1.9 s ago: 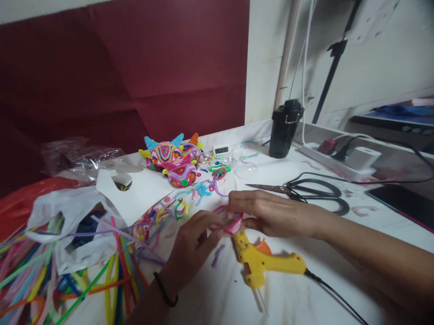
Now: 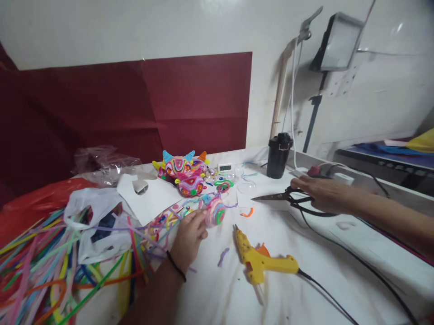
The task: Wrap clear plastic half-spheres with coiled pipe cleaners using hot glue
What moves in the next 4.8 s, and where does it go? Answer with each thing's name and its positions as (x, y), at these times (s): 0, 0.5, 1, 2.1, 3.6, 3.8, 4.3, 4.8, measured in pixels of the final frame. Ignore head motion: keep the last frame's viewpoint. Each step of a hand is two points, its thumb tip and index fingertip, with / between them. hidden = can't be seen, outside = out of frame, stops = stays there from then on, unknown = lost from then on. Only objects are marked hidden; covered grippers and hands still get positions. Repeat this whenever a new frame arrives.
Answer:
large black-handled scissors: (290, 196) (326, 176) hidden (264, 225) (254, 223) (253, 221) (250, 219) (248, 220)
right hand: (317, 190)/(294, 190) (353, 140)/(343, 151) unknown

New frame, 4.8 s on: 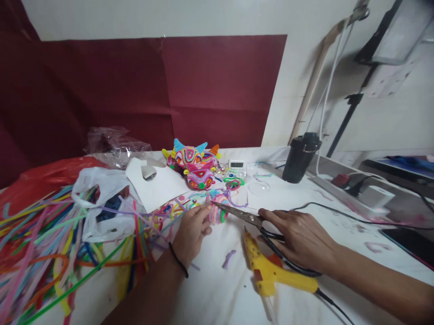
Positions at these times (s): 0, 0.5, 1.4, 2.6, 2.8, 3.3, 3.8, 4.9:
half-sphere wrapped in striped pipe cleaners: (218, 211) (219, 213) (228, 208) (230, 209) (230, 210) (230, 217) (234, 223) (229, 209)
large black-handled scissors: (261, 223) (263, 224) (297, 225) stops
left hand: (215, 208)/(210, 212) (216, 210)/(213, 213) (222, 211)/(219, 216) (225, 215)/(225, 220) (226, 217)/(224, 222) (229, 219)/(228, 222) (230, 221)/(230, 223) (225, 210)/(220, 210)
right hand: (271, 233)/(259, 217) (262, 236)/(259, 221) (308, 231)/(294, 218) (236, 208)/(228, 205) (235, 209)/(226, 205) (236, 214)/(231, 212) (237, 217)/(230, 212) (315, 248)/(303, 249)

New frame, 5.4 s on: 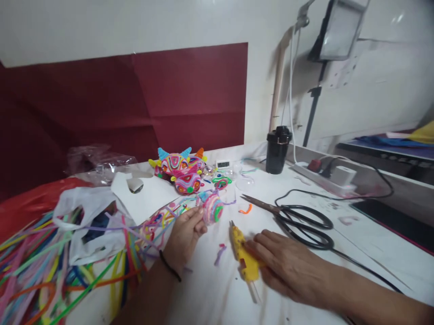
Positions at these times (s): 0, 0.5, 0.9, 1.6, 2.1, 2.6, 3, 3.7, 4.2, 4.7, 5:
half-sphere wrapped in striped pipe cleaners: (212, 210) (219, 212) (225, 211) (228, 212) (228, 212) (228, 212) (228, 212) (226, 212) (215, 212) stops
yellow hot glue gun: (248, 258) (253, 255) (250, 255) (255, 256) (256, 256) (257, 256) (256, 255) (251, 258) (258, 265) (260, 272) (260, 272)
left hand: (210, 211)/(204, 214) (213, 213)/(212, 219) (217, 214)/(216, 223) (218, 215)/(219, 224) (219, 215)/(220, 225) (219, 215)/(219, 225) (219, 216)/(219, 224) (217, 216)/(219, 224) (208, 213)/(209, 219) (212, 221)/(213, 223) (212, 223)/(215, 226)
right hand: (265, 268)/(243, 249) (268, 265)/(252, 244) (261, 266)/(248, 246) (270, 271)/(257, 246) (272, 266)/(259, 244) (272, 267)/(262, 246) (274, 267)/(263, 245) (269, 270)/(256, 251) (283, 275)/(262, 256) (250, 236)/(239, 227) (229, 218)/(219, 211)

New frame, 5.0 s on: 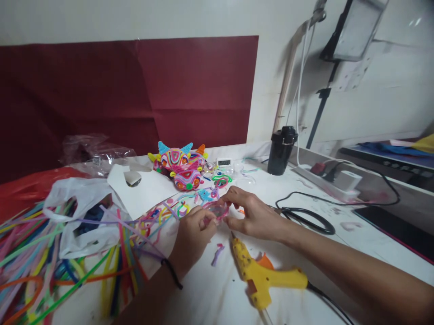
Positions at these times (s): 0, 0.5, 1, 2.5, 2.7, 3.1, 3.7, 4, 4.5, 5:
half-sphere wrapped in striped pipe cleaners: (217, 210) (216, 213) (216, 213) (219, 217) (218, 218) (220, 217) (223, 218) stops
left hand: (211, 222)/(214, 225) (212, 222)/(216, 227) (211, 223)/(216, 226) (211, 218)/(212, 223) (211, 216)/(210, 222) (214, 214)/(208, 223) (215, 216)/(210, 227) (214, 217)/(209, 228) (215, 218)/(210, 228) (220, 221)/(218, 226)
right hand: (229, 218)/(220, 210) (226, 217)/(220, 214) (226, 218)/(220, 216) (236, 200)/(231, 201) (242, 203)/(238, 204) (233, 219)/(229, 222) (225, 232)/(220, 223) (223, 235)/(218, 223) (225, 237)/(218, 225) (229, 214)/(222, 208)

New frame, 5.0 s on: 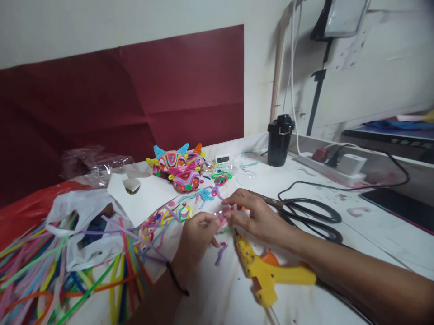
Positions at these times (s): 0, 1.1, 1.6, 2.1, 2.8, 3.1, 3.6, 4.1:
half-sphere wrapped in striped pipe cleaners: (224, 219) (227, 224) (226, 219) (218, 209) (229, 212) (232, 210) (232, 218) (231, 221)
left hand: (220, 221)/(219, 226) (226, 224)/(225, 229) (220, 218)/(219, 230) (219, 220)/(218, 225) (231, 235)/(235, 227) (227, 228)/(226, 213) (230, 221)/(222, 208) (231, 225)/(227, 208)
right hand: (228, 213)/(221, 207) (231, 217)/(230, 216) (233, 209)/(228, 207) (235, 194)/(234, 199) (236, 208)/(232, 211) (244, 204)/(233, 202) (245, 209)/(228, 195) (241, 211)/(229, 192)

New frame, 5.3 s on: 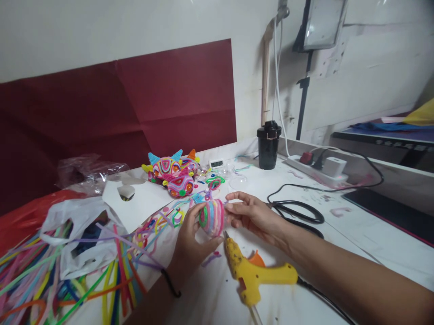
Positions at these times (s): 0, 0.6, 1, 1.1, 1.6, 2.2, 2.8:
half-sphere wrapped in striped pipe cleaners: (212, 218) (213, 220) (212, 222) (211, 222) (211, 225) (211, 228) (210, 231)
left hand: (219, 235)/(205, 205) (219, 235)/(206, 207) (218, 238)/(204, 206) (218, 239)/(205, 207) (218, 241)/(207, 209) (218, 244)/(205, 210) (219, 245)/(205, 219)
right hand: (225, 207)/(229, 199) (226, 210)/(228, 200) (226, 211)/(227, 201) (225, 211)/(226, 202) (242, 190)/(241, 193) (226, 204)/(234, 211) (191, 208)/(192, 214)

